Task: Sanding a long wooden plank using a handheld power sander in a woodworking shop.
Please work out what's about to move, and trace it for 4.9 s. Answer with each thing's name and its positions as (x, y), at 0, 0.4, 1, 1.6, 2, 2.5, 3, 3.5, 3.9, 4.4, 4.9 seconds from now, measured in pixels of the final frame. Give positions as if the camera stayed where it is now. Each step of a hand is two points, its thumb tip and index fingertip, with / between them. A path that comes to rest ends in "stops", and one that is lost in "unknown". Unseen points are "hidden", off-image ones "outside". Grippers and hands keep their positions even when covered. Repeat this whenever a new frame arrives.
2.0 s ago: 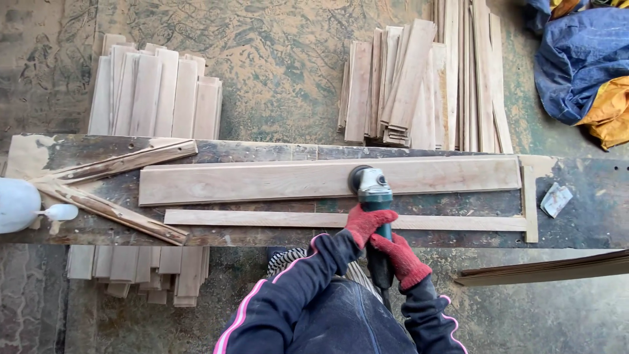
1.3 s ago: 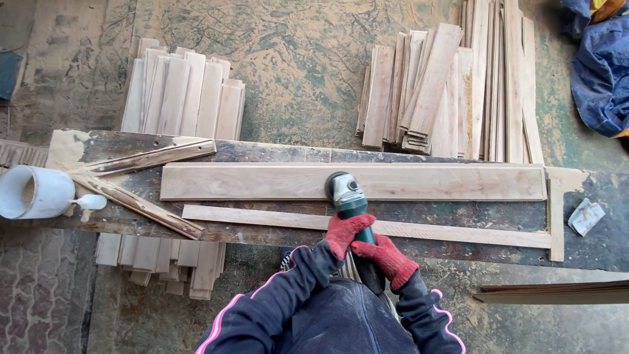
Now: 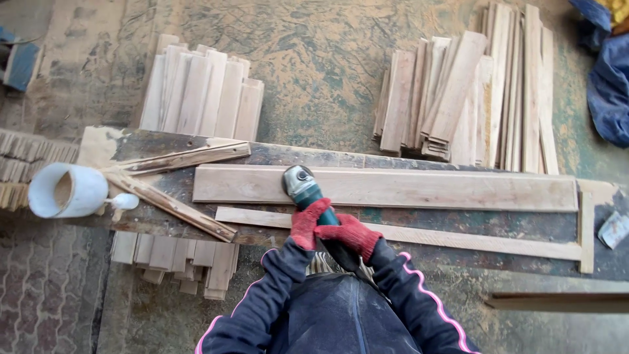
teal handheld power sander: (314, 206) (385, 201) (500, 213) (437, 214) (412, 219) (465, 228) (318, 233) (289, 224) (436, 298) outside outside
long wide wooden plank: (385, 188) (385, 188) (385, 188) (385, 188) (385, 188) (385, 188) (385, 188) (385, 188) (385, 188) (421, 183) (420, 177)
left hand: (329, 201)/(319, 200) (399, 202)/(385, 196) (510, 222)/(493, 210) (451, 218)/(433, 210) (426, 216)/(411, 213) (490, 237)/(472, 229) (330, 238)/(328, 231) (300, 234)/(301, 223) (391, 274)/(405, 256) (396, 206)/(411, 156) (411, 183)/(406, 175)
right hand: (310, 235)/(320, 233) (378, 228)/(383, 228) (493, 234)/(491, 239) (441, 247)/(442, 241) (424, 253)/(425, 247) (466, 259)/(457, 260) (322, 266)/(324, 262) (277, 260)/(290, 245) (409, 325)/(414, 294) outside outside

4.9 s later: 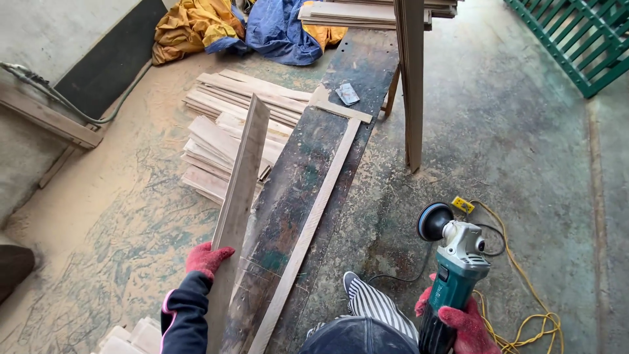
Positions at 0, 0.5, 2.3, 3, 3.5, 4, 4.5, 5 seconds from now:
teal handheld power sander: (453, 281) (445, 245) (395, 187) (427, 207) (430, 211) (376, 215) (324, 272) (253, 353)
long wide wooden plank: (229, 241) (142, 165) (231, 295) (235, 296) (241, 285) (257, 256) (277, 238) (277, 238)
left hand: (229, 252)/(224, 252) (142, 174)/(130, 169) (239, 283)/(241, 286) (253, 277)/(217, 276) (264, 258)/(228, 254) (237, 285)/(208, 291) outside outside/(250, 353)
right hand: (445, 314)/(434, 275) (437, 277)/(427, 244) (401, 212)/(382, 198) (426, 229)/(412, 210) (430, 234)/(416, 214) (384, 244)/(366, 224) (335, 303)/(320, 279) outside/(278, 342)

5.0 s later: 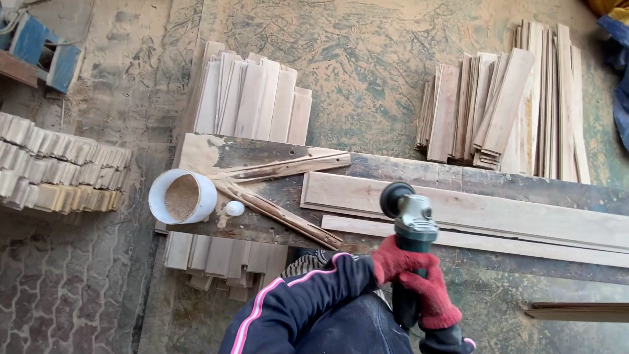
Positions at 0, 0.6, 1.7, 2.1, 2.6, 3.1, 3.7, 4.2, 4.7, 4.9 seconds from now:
teal handheld power sander: (413, 246) (439, 231) (413, 221) (392, 220) (369, 217) (350, 214) (423, 230) (427, 226) (426, 220) (453, 225)
left hand: (423, 263)/(426, 249) (461, 251)/(445, 233) (430, 237)/(416, 225) (408, 232)/(398, 222) (385, 229)/(377, 220) (367, 222)/(359, 216) (440, 239)/(425, 228) (441, 231)/(428, 223) (444, 229)/(429, 224) (469, 245)/(456, 235)
right hand: (407, 278)/(409, 258) (428, 280)/(429, 269) (404, 264)/(405, 257) (386, 263)/(390, 252) (369, 262)/(371, 252) (357, 261)/(358, 247) (411, 274)/(420, 268) (421, 270)/(428, 264) (424, 264)/(432, 257) (445, 269)/(441, 263)

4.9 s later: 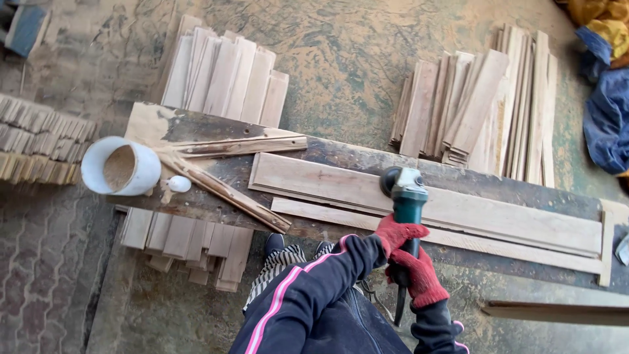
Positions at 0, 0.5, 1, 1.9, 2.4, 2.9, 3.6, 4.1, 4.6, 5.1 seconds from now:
teal handheld power sander: (408, 212) (341, 205) (317, 200) (294, 193) (355, 209) (308, 199) (419, 226) (364, 202) (298, 196) (423, 215)
left hand: (421, 232)/(412, 224) (358, 221)/(353, 216) (337, 211)/(329, 206) (314, 202)/(311, 201) (367, 229)/(361, 219) (329, 212)/(323, 207) (431, 242)/(421, 232) (379, 214)/(373, 209) (320, 199)/(312, 198) (435, 226)/(424, 218)
right hand: (396, 255)/(394, 249) (341, 251)/(344, 242) (314, 246)/(325, 240) (302, 237)/(305, 228) (348, 253)/(351, 247) (305, 248)/(315, 238) (401, 263)/(398, 261) (359, 246)/(361, 244) (298, 244)/(309, 233) (415, 260)/(420, 257)

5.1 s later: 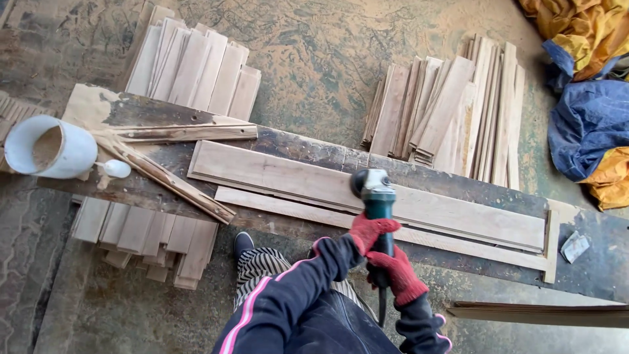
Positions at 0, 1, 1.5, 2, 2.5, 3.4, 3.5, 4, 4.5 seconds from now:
teal handheld power sander: (378, 211) (350, 195) (387, 227) (275, 214) (290, 212) (331, 230) (310, 227) (237, 207) (318, 230)
left hand: (391, 223)/(382, 215) (365, 201)/(358, 199) (401, 244)/(393, 236) (295, 225)/(292, 220) (309, 223)/(305, 216) (339, 247)/(338, 238) (316, 245)/(316, 234) (260, 217)/(257, 211) (325, 244)/(325, 235)
right hand: (365, 255)/(373, 252) (347, 244)/(354, 238) (378, 274)/(377, 270) (283, 267)/(287, 257) (291, 265)/(297, 256) (327, 264)/(325, 268) (305, 262)/(304, 266) (224, 241)/(238, 242) (309, 262)/(309, 263)

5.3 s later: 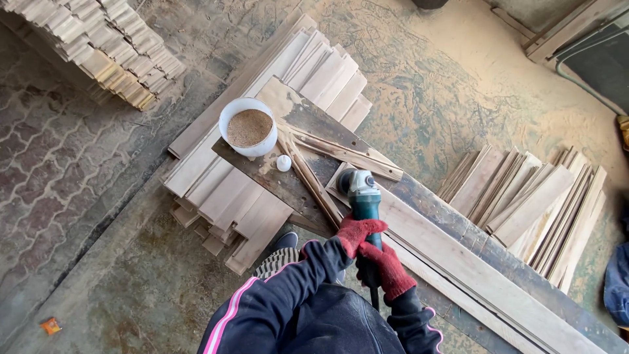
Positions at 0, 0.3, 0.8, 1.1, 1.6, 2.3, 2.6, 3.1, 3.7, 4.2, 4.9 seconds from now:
teal handheld power sander: (366, 212) (361, 211) (358, 204) (388, 207) (422, 243) (384, 216) (368, 204) (411, 230) (411, 229) (403, 228) (460, 271)
left hand: (379, 224)/(373, 217) (375, 220)/(365, 214) (373, 212)/(363, 207) (400, 222)/(391, 214) (434, 262)/(424, 253) (394, 228)/(385, 220) (380, 216)/(372, 211) (423, 247)/(413, 240) (423, 248)/(414, 242) (415, 247)/(407, 238) (472, 290)/(457, 280)
right hand: (362, 244)/(363, 248) (356, 245)/(362, 250) (357, 236)/(361, 241) (383, 239)/(381, 246) (408, 271)/(399, 273) (371, 244)/(376, 252) (360, 234)/(365, 240) (399, 258)/(392, 262) (400, 261)/(394, 262) (391, 258)/(388, 259) (441, 290)/(427, 291)

